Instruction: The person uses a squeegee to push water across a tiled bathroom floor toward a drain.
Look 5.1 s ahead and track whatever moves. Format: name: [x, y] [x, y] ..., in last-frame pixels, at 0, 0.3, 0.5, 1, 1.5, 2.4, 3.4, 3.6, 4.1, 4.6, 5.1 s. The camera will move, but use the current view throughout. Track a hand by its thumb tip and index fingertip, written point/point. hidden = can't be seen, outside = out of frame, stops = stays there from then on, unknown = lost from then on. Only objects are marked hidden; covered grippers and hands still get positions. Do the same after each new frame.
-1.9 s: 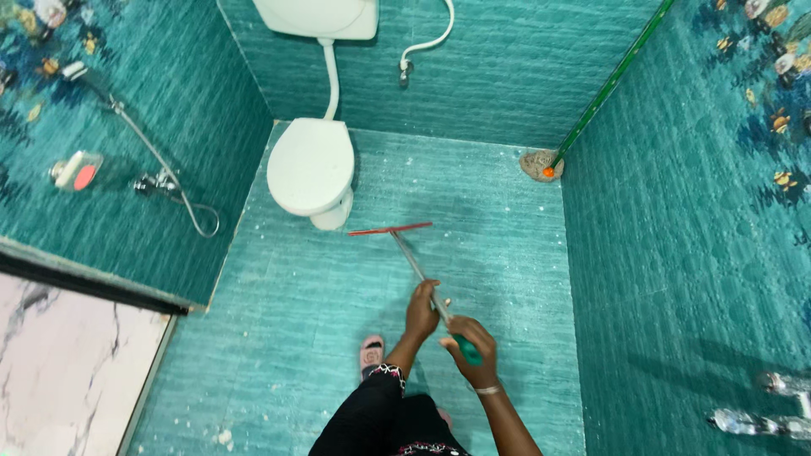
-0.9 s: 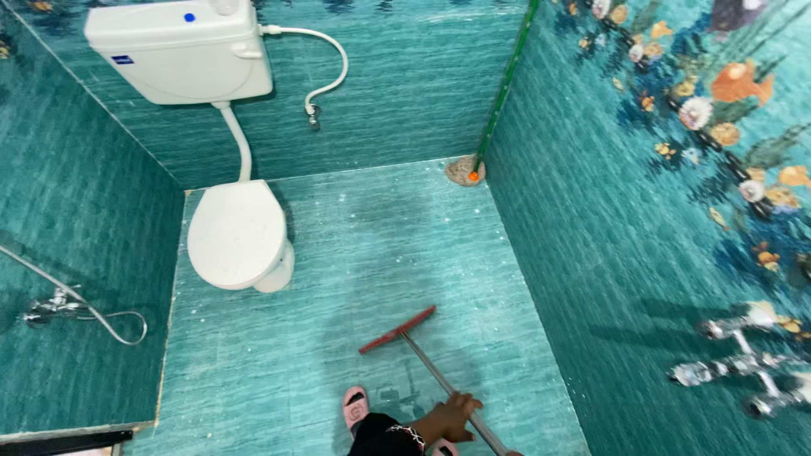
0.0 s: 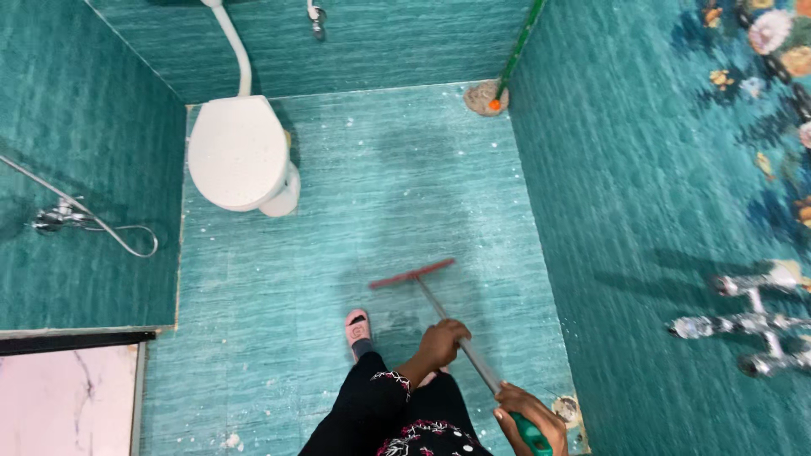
squeegee with red blade and green grip: [438, 309] [385, 219] [373, 192] [404, 236] [490, 338] [554, 386] [501, 355] [453, 357] [320, 322] [347, 311] [455, 344]
left hand: [457, 345]/[466, 338] [420, 263]/[415, 258] [408, 250]/[410, 234] [433, 314]/[447, 277] [504, 435]/[538, 400] outside [438, 375]/[454, 390] [385, 363]/[399, 381] [225, 291]/[231, 312] [272, 283]/[279, 294] [390, 309]/[406, 336]
right hand: [497, 407]/[500, 407] [414, 291]/[416, 282] [392, 251]/[397, 244] [438, 310]/[441, 305] [539, 453]/[540, 447] outside [455, 371]/[450, 372] [379, 368]/[377, 365] [196, 312]/[201, 308] [251, 274]/[253, 273] [400, 297]/[399, 304]

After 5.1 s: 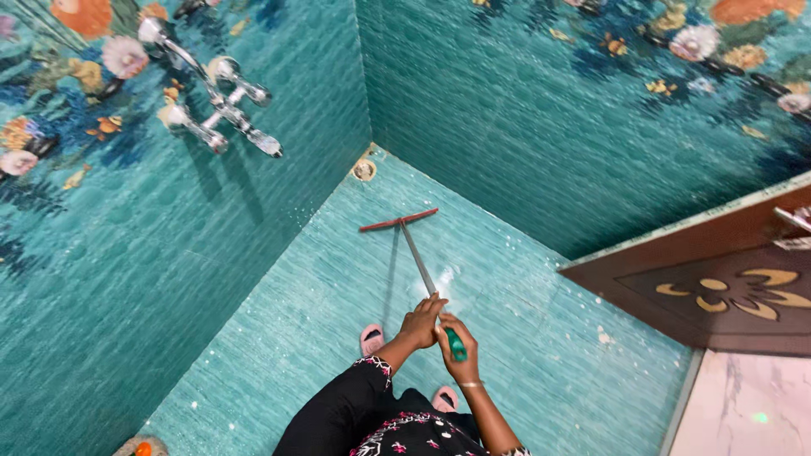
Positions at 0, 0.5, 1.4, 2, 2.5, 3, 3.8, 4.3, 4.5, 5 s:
squeegee with red blade and green grip: [419, 263] [399, 236] [409, 330] [404, 407] [342, 315] [324, 293] [429, 439] outside [470, 435] [455, 298]
left hand: [441, 330]/[445, 300] [415, 307]/[416, 269] [446, 375]/[449, 361] [433, 454]/[436, 443] [354, 383]/[358, 345] [326, 359]/[329, 318] outside outside outside [462, 342]/[469, 326]
right hand: [437, 330]/[441, 326] [413, 289]/[418, 285] [452, 432]/[454, 432] outside [335, 389]/[342, 384] [331, 343]/[337, 342] outside outside outside [471, 374]/[474, 371]

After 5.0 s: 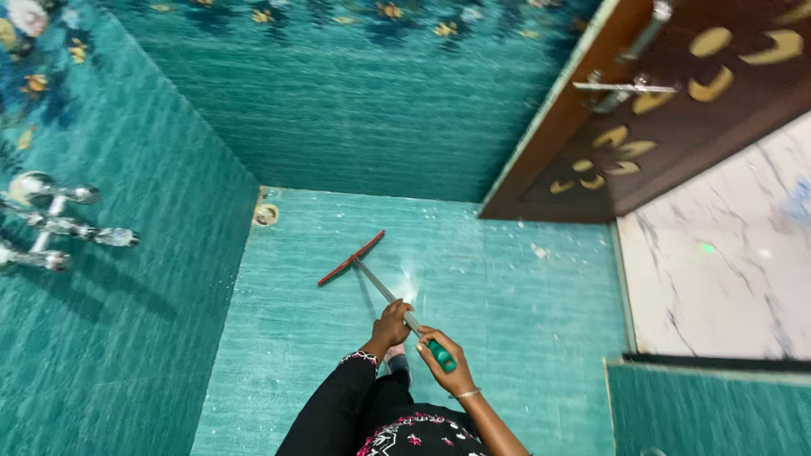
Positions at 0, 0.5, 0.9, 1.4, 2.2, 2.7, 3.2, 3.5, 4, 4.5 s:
squeegee with red blade and green grip: [381, 289] [347, 240] [442, 256] [536, 261] [385, 199] [333, 186] [389, 200] [471, 204] [649, 298] [758, 358]
left hand: [412, 323]/[412, 306] [386, 274]/[375, 250] [500, 270]/[500, 243] [595, 298]/[591, 288] [432, 218]/[429, 206] [378, 208]/[366, 190] [429, 218]/[416, 220] [501, 250]/[493, 243] [576, 309]/[587, 286] [528, 268]/[519, 262]
right hand: [419, 347]/[422, 343] [381, 280]/[383, 273] [529, 263]/[525, 265] [636, 296]/[633, 298] [448, 211]/[448, 211] [381, 199]/[380, 198] [450, 206]/[454, 209] [535, 208]/[538, 217] [689, 314]/[686, 329] outside

